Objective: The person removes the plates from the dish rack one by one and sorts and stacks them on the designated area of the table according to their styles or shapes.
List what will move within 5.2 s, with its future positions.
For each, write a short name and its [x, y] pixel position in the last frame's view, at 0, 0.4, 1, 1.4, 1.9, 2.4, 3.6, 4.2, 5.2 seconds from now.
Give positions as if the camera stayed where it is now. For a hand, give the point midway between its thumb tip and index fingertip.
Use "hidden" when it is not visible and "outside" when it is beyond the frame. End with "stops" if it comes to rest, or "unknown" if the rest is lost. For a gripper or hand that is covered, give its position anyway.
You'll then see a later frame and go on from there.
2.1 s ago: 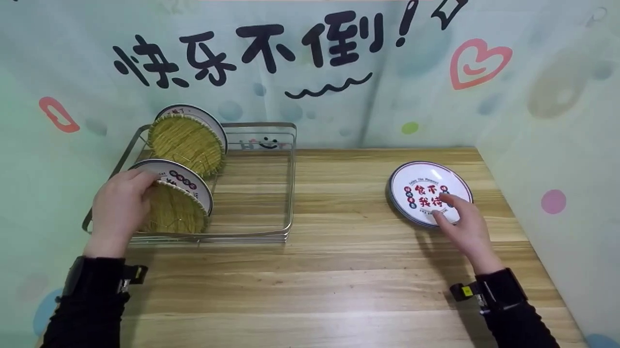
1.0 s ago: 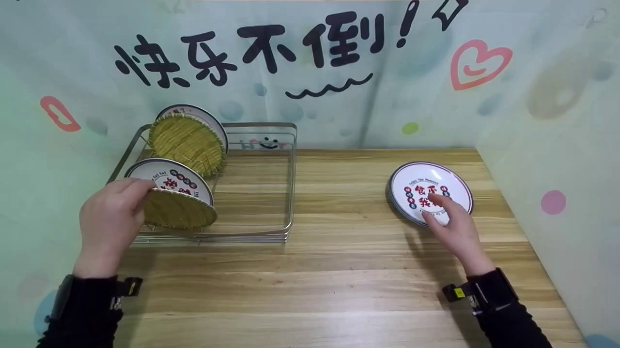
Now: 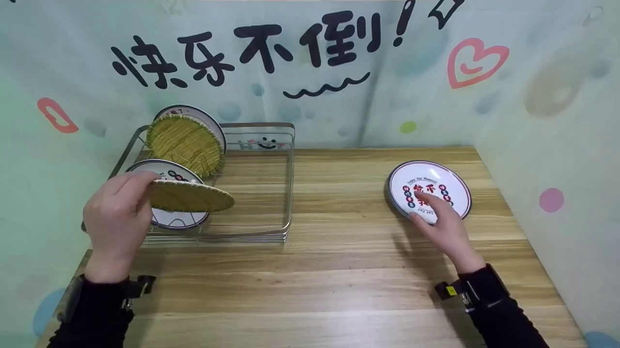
round woven bamboo plate: [188, 196] [196, 191] [212, 185] [228, 183] [248, 181] [270, 179] [313, 185] [323, 185] [343, 175]
left hand: [146, 171] [148, 169] [163, 164] [182, 161] [204, 160] [228, 156] [270, 161] [280, 162] [264, 174]
right hand: [412, 197] [409, 196] [395, 197] [387, 197] [372, 197] [355, 198] [351, 188] [363, 186] [377, 182]

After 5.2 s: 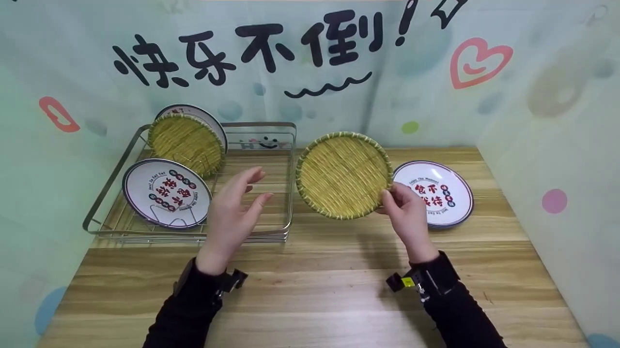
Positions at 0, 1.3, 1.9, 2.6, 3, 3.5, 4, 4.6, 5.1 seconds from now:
round woven bamboo plate: [344, 175] [349, 183] [347, 191] [344, 194] [342, 195] stops
left hand: [265, 174] [243, 187] [229, 192] [216, 192] [205, 191] [203, 188] [197, 178] [186, 171] [183, 167]
right hand: [378, 183] [379, 191] [377, 196] [373, 196] [370, 196] [366, 196] [367, 198] [371, 197] [379, 191]

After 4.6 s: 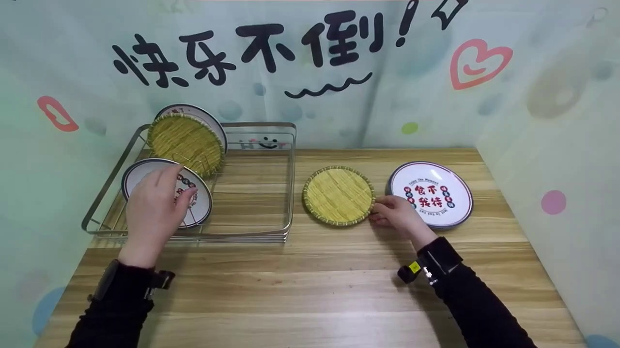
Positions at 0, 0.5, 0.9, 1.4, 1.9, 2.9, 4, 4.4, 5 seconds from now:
white plate with red characters: [167, 193] [167, 193] [167, 193] [167, 193] [167, 193] [172, 197] [195, 179] [202, 175] [214, 176]
left hand: [186, 171] [183, 167] [178, 162] [177, 160] [185, 164] [174, 168] [159, 145] [159, 142] [169, 144]

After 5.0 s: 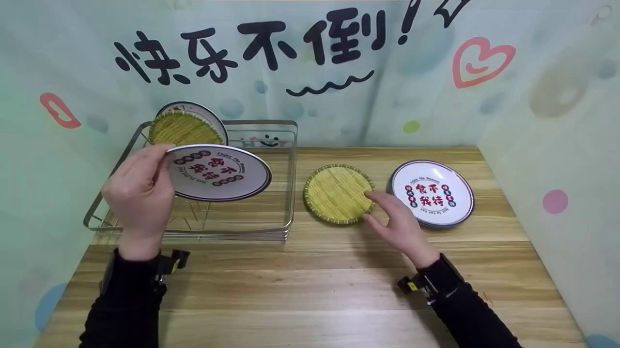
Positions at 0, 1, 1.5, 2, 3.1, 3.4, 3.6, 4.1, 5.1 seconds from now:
white plate with red characters: [215, 173] [247, 178] [269, 186] [281, 190] [301, 188] [307, 185] [312, 182] [327, 177] [366, 176]
left hand: [170, 141] [201, 150] [225, 154] [237, 159] [256, 162] [255, 162] [255, 163] [258, 171] [250, 181]
right hand: [363, 199] [347, 198] [331, 199] [320, 202] [339, 193] [345, 192] [350, 190] [364, 188] [397, 189]

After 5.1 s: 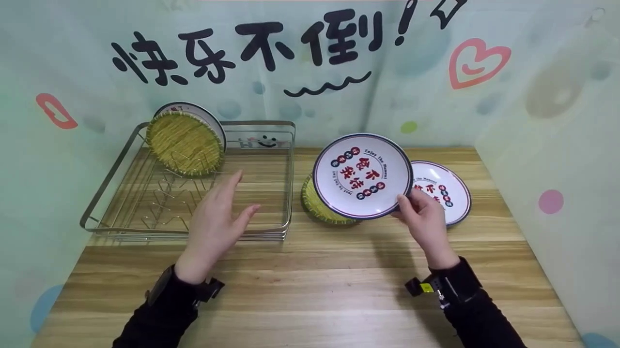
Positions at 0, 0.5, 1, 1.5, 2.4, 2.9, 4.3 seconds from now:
white plate with red characters: [363, 176] [387, 177] [409, 175] [423, 178] [435, 186] [435, 193] [430, 192]
left hand: [248, 182] [244, 184] [238, 187] [232, 189] [217, 187] [207, 183] [176, 149]
right hand: [394, 189] [417, 191] [436, 190] [450, 193] [458, 201] [456, 205] [463, 203]

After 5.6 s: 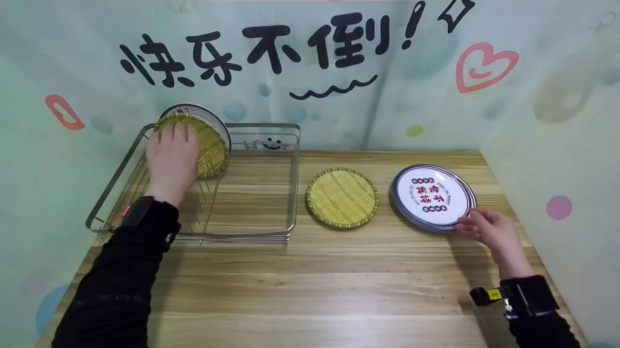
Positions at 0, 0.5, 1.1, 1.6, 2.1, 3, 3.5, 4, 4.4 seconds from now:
round woven bamboo plate: [191, 146] [191, 146] [191, 146] [190, 143] [189, 144] [187, 149] [187, 150] [195, 148] [208, 147]
left hand: [187, 130] [192, 123] [199, 109] [204, 109] [208, 114] [208, 132] [204, 136] [204, 132] [216, 129]
right hand: [469, 204] [466, 205] [467, 206] [470, 208] [467, 206] [430, 202] [412, 201] [405, 202] [405, 202]

